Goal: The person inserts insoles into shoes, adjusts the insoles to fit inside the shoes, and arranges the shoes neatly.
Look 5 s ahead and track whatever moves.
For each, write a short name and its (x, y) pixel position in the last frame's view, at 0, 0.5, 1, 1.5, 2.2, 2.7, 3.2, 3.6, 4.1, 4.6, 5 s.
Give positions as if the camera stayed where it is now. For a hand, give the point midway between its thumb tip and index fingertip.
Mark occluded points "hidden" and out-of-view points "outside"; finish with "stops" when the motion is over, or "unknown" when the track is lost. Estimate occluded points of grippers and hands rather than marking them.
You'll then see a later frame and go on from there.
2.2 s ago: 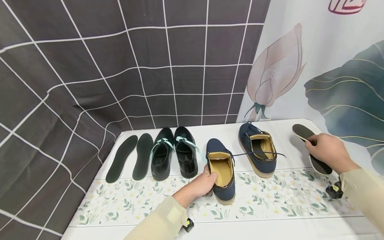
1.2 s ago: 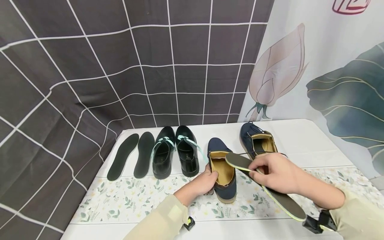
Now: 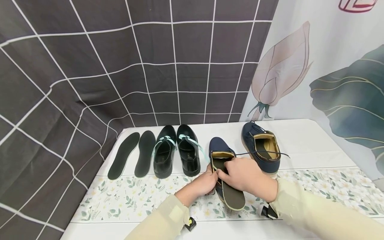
navy blue shoe with tan lining: (223, 167) (223, 168) (223, 168) (223, 168) (223, 168) (224, 168) (223, 168) (224, 161) (238, 149) (266, 134) (287, 126)
dark olive insole with pale edge: (228, 182) (227, 179) (227, 174) (225, 169) (224, 167) (225, 168) (225, 168) (228, 164) (242, 156) (271, 145) (296, 139)
left hand: (220, 164) (219, 164) (219, 166) (220, 166) (220, 168) (220, 169) (222, 169) (220, 163) (223, 153) (245, 144) (246, 142)
right hand: (228, 173) (228, 195) (226, 192) (225, 180) (225, 185) (227, 193) (227, 197) (231, 196) (248, 192) (277, 182) (303, 168)

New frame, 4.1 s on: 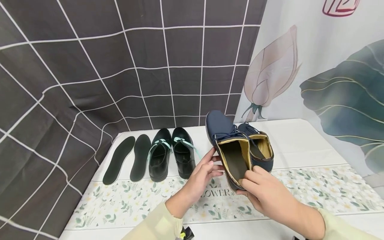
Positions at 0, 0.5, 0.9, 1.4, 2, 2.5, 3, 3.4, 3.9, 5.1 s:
navy blue shoe with tan lining: (230, 150) (255, 134) (275, 126) (299, 124) (280, 144) (276, 146) stops
dark olive insole with pale edge: (233, 157) (260, 144) (284, 138) (302, 127) (282, 143) (278, 145) stops
left hand: (217, 154) (237, 144) (239, 142) (226, 150) (211, 159) (204, 164) (194, 171) (184, 177) (177, 179) (173, 181)
right hand: (241, 192) (267, 181) (292, 166) (309, 153) (291, 164) (286, 165) (285, 161) (284, 152) (224, 164) (189, 174)

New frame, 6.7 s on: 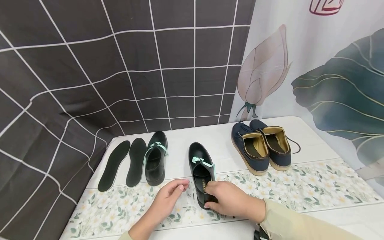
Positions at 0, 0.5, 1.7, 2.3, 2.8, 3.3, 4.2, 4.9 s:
left hand: (189, 185) (191, 183) (207, 169) (202, 163) (201, 163) (202, 162) (166, 146) (140, 151)
right hand: (209, 205) (208, 204) (209, 205) (208, 205) (208, 167) (208, 163) stops

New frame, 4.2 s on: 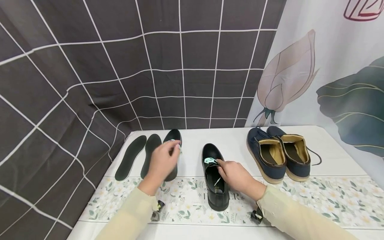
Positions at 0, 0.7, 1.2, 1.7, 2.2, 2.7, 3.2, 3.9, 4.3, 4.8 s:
black insole with blue underside: (150, 155) (151, 156) (152, 156) (151, 156) (151, 157) (150, 158) (149, 160) (145, 164) (150, 169) (163, 182)
left hand: (181, 144) (155, 147) (157, 148) (157, 151) (157, 152) (155, 153) (154, 156) (150, 152) (155, 156) (173, 171)

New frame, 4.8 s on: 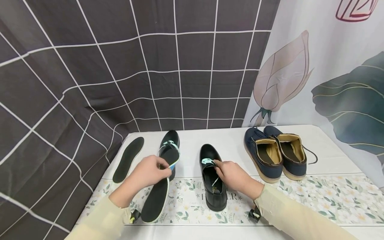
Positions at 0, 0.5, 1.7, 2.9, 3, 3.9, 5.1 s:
black insole with blue underside: (161, 183) (184, 199) (209, 195) (208, 194) (209, 189) (211, 183) (212, 180)
left hand: (171, 172) (196, 189) (213, 188) (219, 186) (218, 187) (218, 181) (218, 179)

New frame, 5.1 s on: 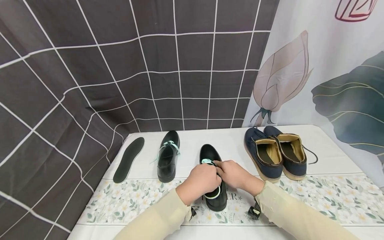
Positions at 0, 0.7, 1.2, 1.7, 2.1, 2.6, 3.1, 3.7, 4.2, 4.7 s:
left hand: (218, 179) (222, 192) (222, 191) (223, 193) (219, 192) (220, 195) (222, 193) (220, 206) (221, 199) (201, 181)
right hand: (216, 165) (216, 165) (216, 165) (216, 165) (216, 165) (216, 165) (216, 165) (216, 165) (216, 166) (214, 191)

